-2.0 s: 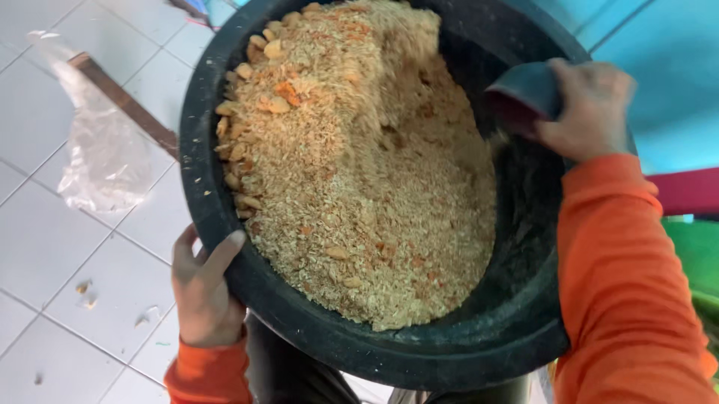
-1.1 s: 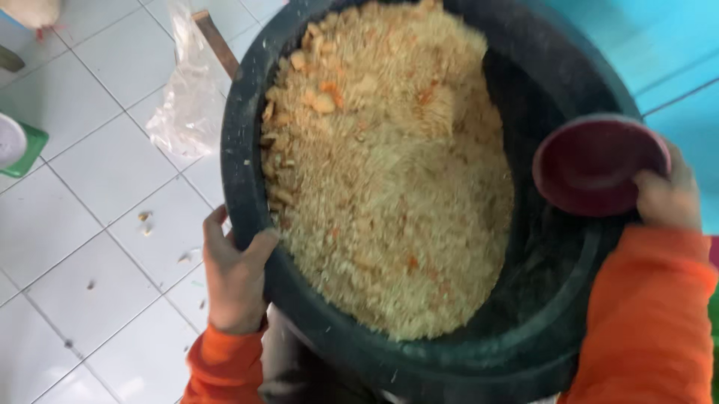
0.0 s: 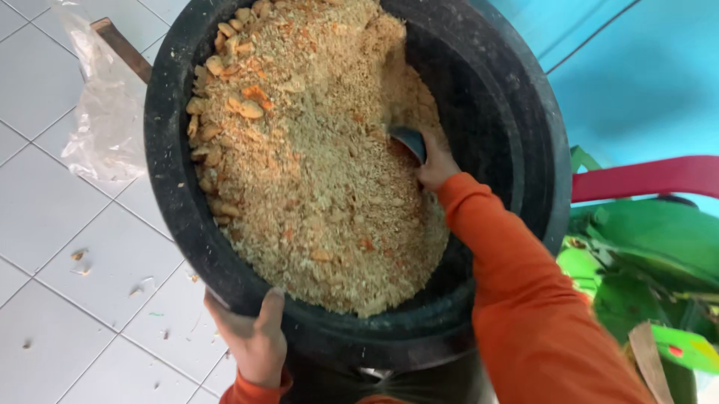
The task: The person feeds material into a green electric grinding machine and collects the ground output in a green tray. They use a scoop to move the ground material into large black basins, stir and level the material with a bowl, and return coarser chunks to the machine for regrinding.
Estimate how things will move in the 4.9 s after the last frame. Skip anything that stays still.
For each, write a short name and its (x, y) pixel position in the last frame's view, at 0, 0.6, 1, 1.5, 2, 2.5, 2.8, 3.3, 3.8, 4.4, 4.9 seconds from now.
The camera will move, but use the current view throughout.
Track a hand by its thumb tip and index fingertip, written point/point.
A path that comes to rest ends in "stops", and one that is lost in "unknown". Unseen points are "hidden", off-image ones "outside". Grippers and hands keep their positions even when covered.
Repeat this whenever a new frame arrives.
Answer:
small black bowl with maroon interior: (409, 144) (418, 71) (432, 144) (463, 101) (398, 98) (422, 159) (476, 147) (437, 106) (368, 123) (442, 127) (444, 140)
left hand: (275, 292)/(226, 270) (386, 309)/(346, 256) (378, 305)/(347, 256) (400, 308)/(394, 263) (402, 318)/(387, 276) (396, 314)/(384, 280) (400, 316)/(395, 281) (400, 304)/(392, 271) (407, 311)/(393, 274) stops
right hand: (419, 169)/(421, 130) (429, 85)/(402, 61) (443, 168)/(439, 126) (464, 127)/(494, 75) (399, 111)/(405, 59) (444, 176)/(428, 126) (491, 169)/(505, 109) (432, 126)/(432, 81) (371, 129)/(371, 91) (441, 129)/(472, 91) (426, 211)/(423, 204)

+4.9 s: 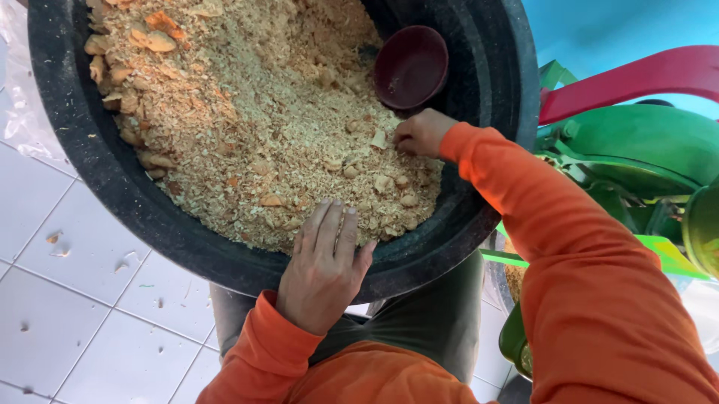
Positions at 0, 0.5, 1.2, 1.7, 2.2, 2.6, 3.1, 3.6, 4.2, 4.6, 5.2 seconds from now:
small black bowl with maroon interior: (410, 67) (410, 67) (410, 67) (410, 67) (381, 70) (376, 77) (373, 77) (378, 70) (333, 63) (378, 91) (444, 94)
left hand: (371, 246)/(350, 210) (372, 245)/(351, 211) (371, 245)/(350, 211) (372, 246)/(351, 212) (374, 254)/(357, 220) (328, 180)/(330, 170) (329, 145)/(332, 144) (302, 172)/(306, 134) (336, 246)/(309, 217) (335, 240)/(311, 209) (383, 157)/(328, 89)
right hand: (398, 148)/(395, 141) (412, 149)/(405, 149) (446, 88)/(446, 92) outside (413, 61)/(426, 30) (407, 59)/(398, 28) (399, 66)/(394, 33) (385, 56)/(398, 16) (351, 89)/(337, 36) (389, 91)/(388, 63) (480, 74)/(449, 71)

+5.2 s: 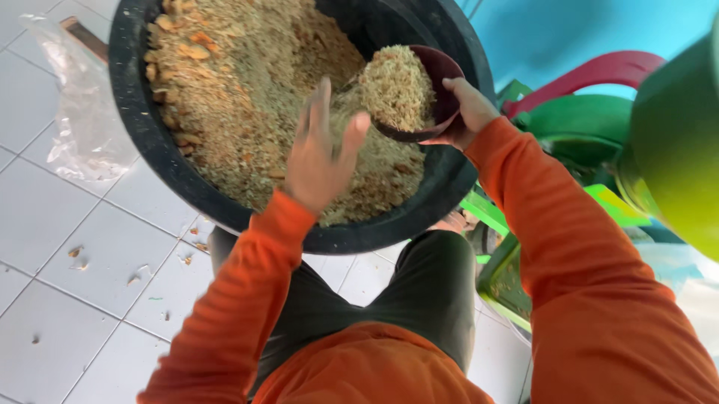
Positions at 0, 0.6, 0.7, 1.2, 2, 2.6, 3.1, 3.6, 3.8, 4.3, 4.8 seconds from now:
large black basin of coarse crumbs: (301, 79) (301, 79) (301, 79) (301, 79) (301, 79) (301, 79) (301, 79) (301, 79) (301, 79) (338, 111) (316, 115)
small black bowl with maroon interior: (416, 93) (516, 168) (557, 203) (615, 290) (629, 288) (666, 314) (674, 318) (501, 132) (408, 102) (339, 88) (339, 88)
left hand: (364, 125)/(321, 81) (469, 102)/(461, 119) (509, 136)/(490, 147) (574, 216)/(563, 214) (543, 212)/(539, 201) (528, 251)/(562, 239) (528, 280)/(544, 280) (373, 229)/(383, 212) (217, 209)/(172, 192) (266, 196)/(226, 182) (262, 190)/(229, 184)
right hand: (445, 81)/(422, 83) (556, 148)/(508, 130) (595, 182)/(541, 157) (643, 281)/(653, 258) (574, 299)/(648, 295) (591, 335)/(688, 336) (613, 341)/outside (545, 136)/(580, 88) (448, 56)/(438, 66) (405, 136)/(426, 149) (362, 207)/(385, 222)

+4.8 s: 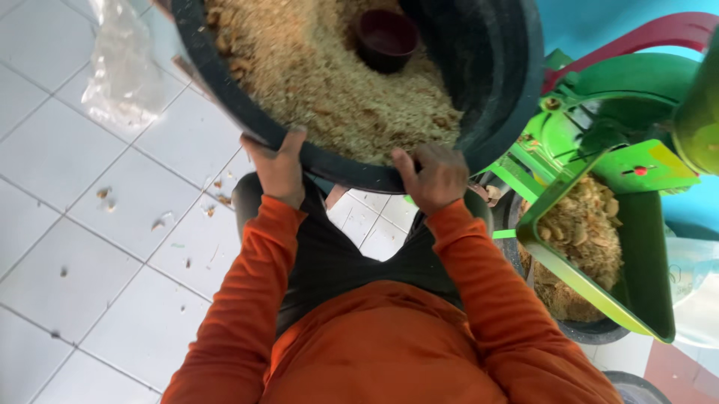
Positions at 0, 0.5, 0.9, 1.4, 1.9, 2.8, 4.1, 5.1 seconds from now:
large black basin of coarse crumbs: (359, 56) (405, 62) (412, 48) (389, 34) (372, 59) (383, 71) (376, 68) (376, 68)
wooden spatula: hidden hidden hidden hidden hidden hidden (538, 295) (644, 333)
left hand: (298, 131)/(265, 123) (345, 99)/(310, 108) (350, 81)/(311, 95) (309, 87)/(295, 92) (294, 96)/(255, 94) (402, 167)/(418, 124) (541, 260)/(575, 229) (628, 263)/(645, 251)
right hand: (397, 152)/(418, 171) (444, 104)/(460, 117) (456, 94)/(474, 92) (485, 96)/(542, 90) (511, 73)/(494, 89) (534, 337)/(528, 335) (534, 288)/(525, 294) (709, 379)/(687, 363)

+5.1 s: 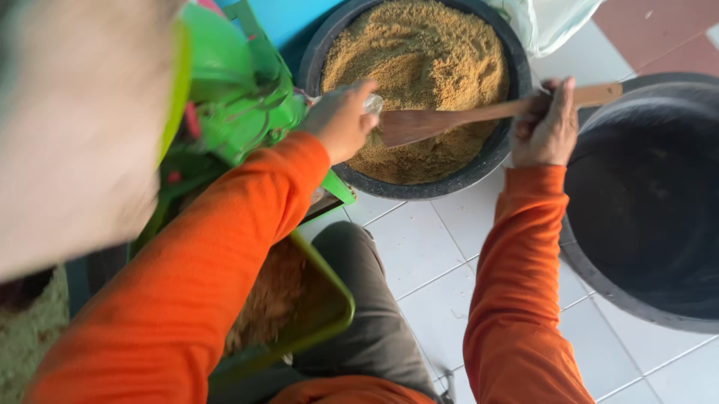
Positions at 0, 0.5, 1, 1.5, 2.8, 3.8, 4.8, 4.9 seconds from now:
wooden spatula: (494, 113) (405, 125) (386, 114) (398, 176) (450, 142) (269, 270) stops
left hand: (377, 118)/(376, 86) (329, 129)/(323, 99) (330, 135)/(317, 114) (335, 125)/(324, 106) (325, 152)/(326, 119) (236, 287)/(236, 288) (184, 209)/(180, 186) (198, 192)/(196, 165)
right hand: (577, 81)/(552, 86) (429, 103)/(427, 111) (390, 103)/(386, 113) (426, 165)/(419, 171) (477, 135)/(476, 135) (303, 288)/(372, 280) (315, 305)/(356, 289) (304, 305)/(345, 289)

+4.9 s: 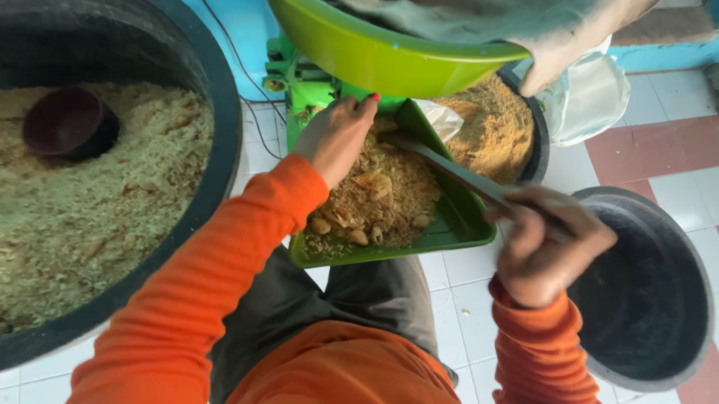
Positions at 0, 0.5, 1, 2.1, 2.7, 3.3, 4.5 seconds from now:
wooden spatula: (472, 182) (464, 178) (421, 175) (472, 205) (420, 184) (416, 181) (431, 202)
left hand: (350, 124)/(362, 103) (345, 174)/(341, 178) (347, 202)/(356, 185) (366, 223)/(375, 207) (366, 209)/(369, 197) (357, 197)/(365, 183) (338, 199)/(342, 188)
right hand: (510, 206)/(539, 204) (523, 209)/(552, 207) (468, 235)/(500, 232) (531, 247)/(565, 252) (476, 237)/(505, 239) (452, 224)/(477, 223) (477, 245)/(506, 246)

